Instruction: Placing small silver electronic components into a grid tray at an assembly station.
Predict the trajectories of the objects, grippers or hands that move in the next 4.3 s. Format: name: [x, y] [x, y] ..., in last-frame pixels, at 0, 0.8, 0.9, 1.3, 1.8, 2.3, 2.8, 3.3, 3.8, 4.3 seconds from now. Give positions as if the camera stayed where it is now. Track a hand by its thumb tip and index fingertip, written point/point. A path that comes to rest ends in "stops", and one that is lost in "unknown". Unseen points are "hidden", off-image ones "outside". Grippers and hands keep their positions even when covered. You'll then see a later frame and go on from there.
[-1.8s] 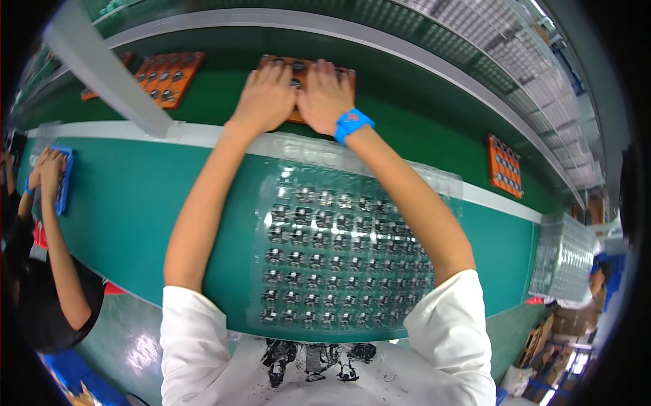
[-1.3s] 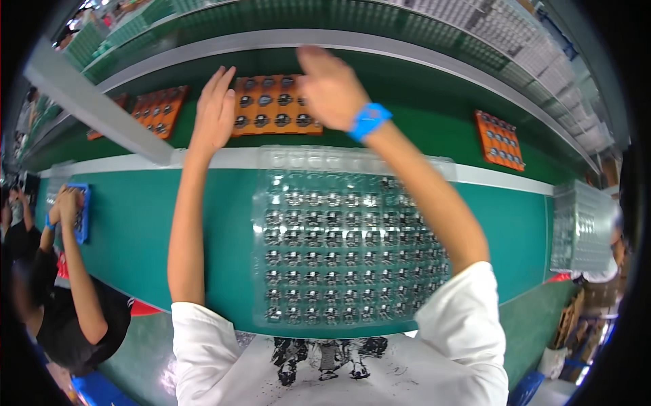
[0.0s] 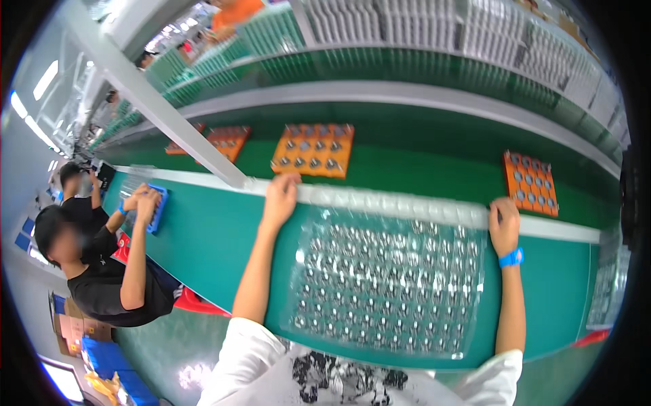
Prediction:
small silver electronic component: hidden hidden hidden hidden [327, 224] [339, 213] stops
left hand: [290, 181]/[294, 177] [283, 181]/[288, 175] [282, 193]/[289, 188] [293, 269]/[295, 259] [318, 229]/[318, 223] [332, 218]/[333, 213] [292, 300]/[295, 291] [286, 332]/[290, 322] [277, 329]/[275, 326] [295, 315]/[298, 308]
right hand: [495, 207]/[494, 208] [492, 203]/[491, 201] [494, 202]/[493, 201] [494, 203]/[493, 200] [494, 204]/[493, 200] [493, 205]/[492, 201] [496, 203]/[494, 200] [494, 203]/[492, 198] [492, 205]/[490, 201] [479, 252]/[478, 241]

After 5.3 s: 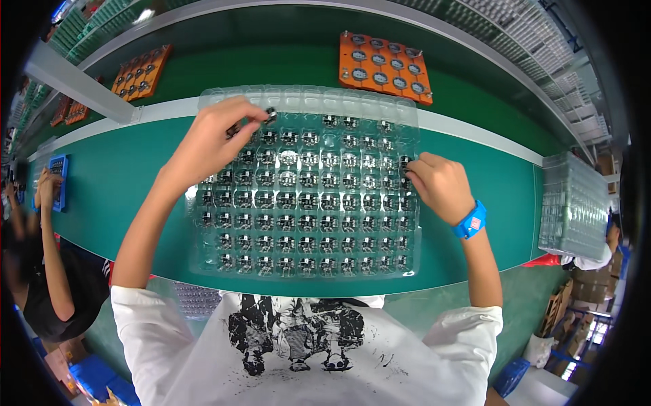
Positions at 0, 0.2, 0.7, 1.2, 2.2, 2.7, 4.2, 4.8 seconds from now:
small silver electronic component: [270, 115] [309, 91] [336, 67] [334, 62] [329, 51] hidden hidden hidden
small silver electronic component: [406, 162] [407, 160] [420, 125] [377, 78] [290, 71] stops
left hand: [256, 126]/[261, 118] [295, 97]/[299, 92] [332, 69]/[328, 66] [331, 72]/[327, 71] [338, 54]/[333, 54] [325, 52]/[325, 48] [288, 65]/[279, 62] [266, 61]/[273, 59]
right hand: [413, 174]/[416, 171] [414, 172]/[418, 170] [429, 139]/[432, 137] [387, 80]/[388, 79] [386, 80]/[387, 79] [367, 81]/[367, 74] [436, 174]/[433, 166] [420, 183]/[418, 178]

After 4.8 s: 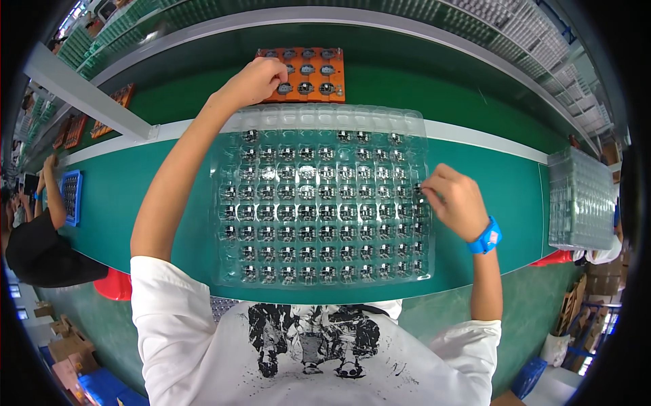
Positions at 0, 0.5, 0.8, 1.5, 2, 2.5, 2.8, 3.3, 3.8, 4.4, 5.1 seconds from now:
orange twelve-slot fixture tray: [300, 75] [300, 75] [300, 75] [300, 75] [269, 75] [374, 64] stops
small silver electronic component: [251, 136] [251, 136] [251, 136] [251, 136] [251, 136] [251, 136] [251, 136] [252, 122] hidden hidden [314, 53]
small silver electronic component: [419, 189] [320, 66] [312, 68] [409, 66] stops
small silver electronic component: hidden hidden hidden [397, 155] [397, 155] [397, 155] [401, 155] [411, 91] [378, 58] [369, 60] [336, 58]
left hand: [277, 79]/[284, 76] [276, 88]/[280, 84] [270, 88]/[274, 85] [250, 66]/[255, 60] [238, 50]/[236, 61] [346, 27]/[341, 17] [237, 93]/[237, 88] [246, 125]/[244, 121] [326, 57]/[322, 55] [331, 59]/[328, 60] [316, 54]/[310, 52]
right hand: [430, 189]/[428, 185] [328, 61]/[328, 61] [317, 67]/[317, 69] [391, 73]/[389, 64] [452, 191]/[451, 186] [411, 159]/[411, 156] [406, 164]/[408, 161] [422, 99]/[421, 95] [386, 59]/[383, 57] [381, 62]/[374, 61] [342, 51]/[341, 51]

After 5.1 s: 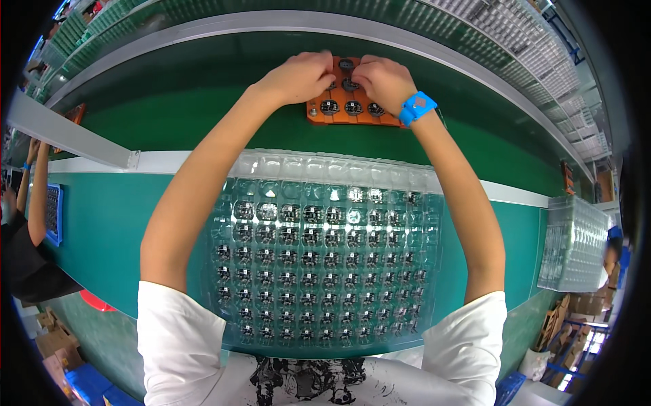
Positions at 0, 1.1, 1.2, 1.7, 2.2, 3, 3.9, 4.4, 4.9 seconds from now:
orange twelve-slot fixture tray: [358, 91] [314, 86] [326, 87] [303, 88] [300, 86] [279, 83] stops
small silver electronic component: [331, 85] [251, 86] [251, 86] [251, 86] [251, 86] [251, 86] hidden hidden hidden
small silver electronic component: [351, 84] hidden hidden hidden hidden [299, 75] hidden hidden hidden
left hand: [328, 78]/[321, 73] [200, 97]/[207, 90] [208, 94]/[214, 88] [202, 94]/[209, 87] [205, 90]/[213, 84] [202, 97]/[210, 93] [172, 83]/[180, 76] unknown
right hand: [360, 76]/[358, 76] [328, 78]/[325, 75] [335, 76]/[333, 75] [325, 62]/[323, 58] [337, 74]/[335, 70] [445, 138]/[442, 140] [435, 137]/[433, 142] [444, 137]/[442, 139] [442, 138]/[440, 140]

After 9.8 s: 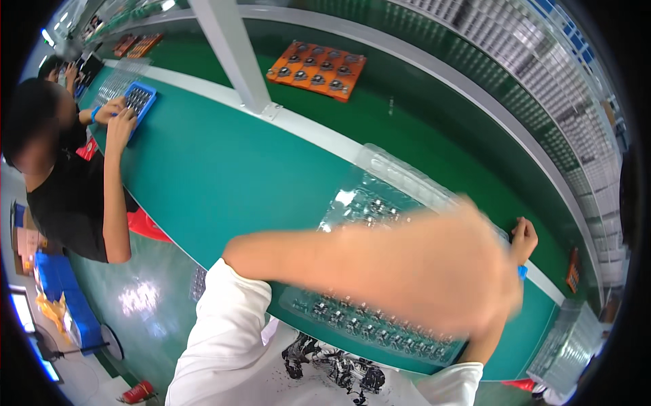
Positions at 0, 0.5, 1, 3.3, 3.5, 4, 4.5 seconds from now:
left hand: [472, 294]/[475, 283] [357, 111]/[364, 109] [352, 116]/[365, 104] [335, 98]/[334, 100] [335, 98]/[335, 102] [337, 95]/[335, 98] [341, 98]/[337, 100]

